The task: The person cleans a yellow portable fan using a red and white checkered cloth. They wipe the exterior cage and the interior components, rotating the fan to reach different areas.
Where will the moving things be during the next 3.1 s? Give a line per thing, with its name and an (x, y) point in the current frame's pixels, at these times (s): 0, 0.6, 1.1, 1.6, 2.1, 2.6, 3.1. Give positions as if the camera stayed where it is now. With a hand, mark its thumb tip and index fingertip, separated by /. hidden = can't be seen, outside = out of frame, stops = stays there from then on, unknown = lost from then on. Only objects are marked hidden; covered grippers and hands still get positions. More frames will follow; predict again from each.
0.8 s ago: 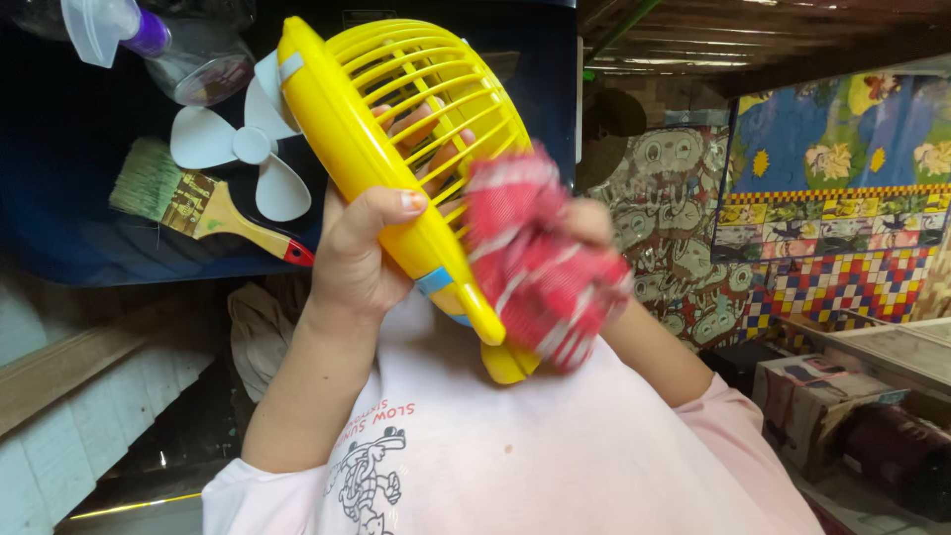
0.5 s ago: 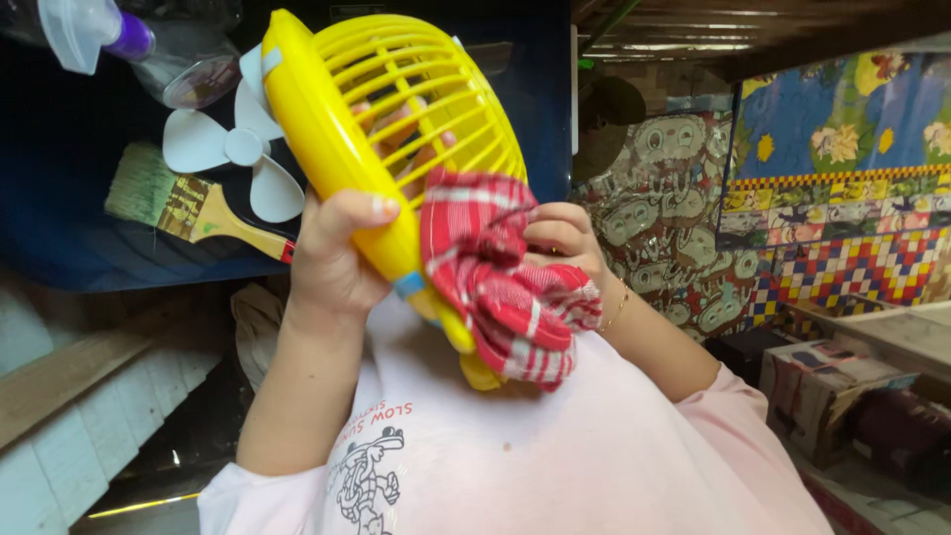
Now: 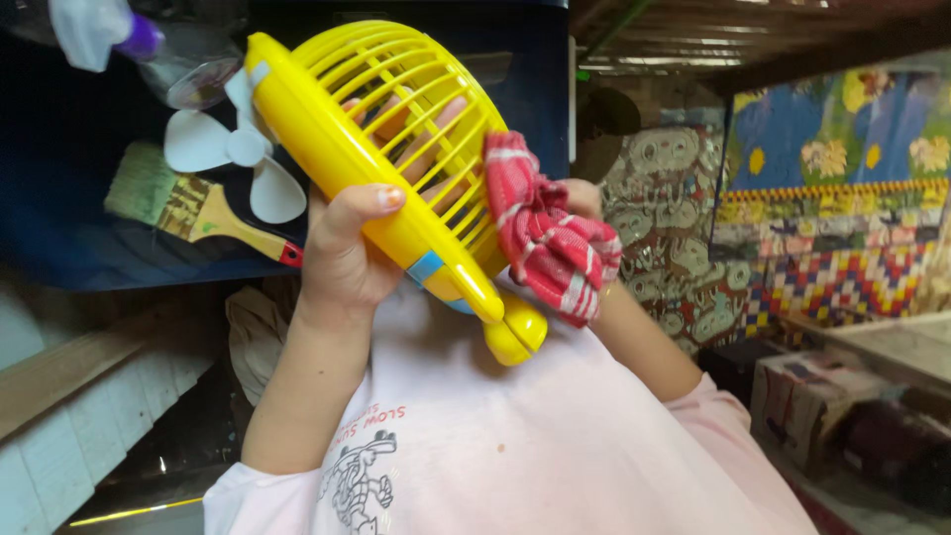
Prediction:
yellow minion portable fan: (389, 171) (383, 105) (419, 130) (442, 146) (462, 153) (456, 144) (459, 144)
red and white checkered cloth: (547, 230) (592, 152) (587, 144) (623, 125) (651, 117) (550, 105) (501, 125)
left hand: (392, 203)/(377, 90) (571, 196)/(559, 145) (580, 152)/(542, 102) (576, 117)/(528, 94) (447, 161)/(423, 127) (380, 172)/(327, 114) (382, 175)/(329, 118)
right hand: (505, 258)/(520, 246) (546, 188)/(524, 169) (539, 170)/(527, 151) (586, 156)/(594, 134) (622, 151)/(633, 146) (533, 166)/(539, 137) (508, 152)/(502, 135)

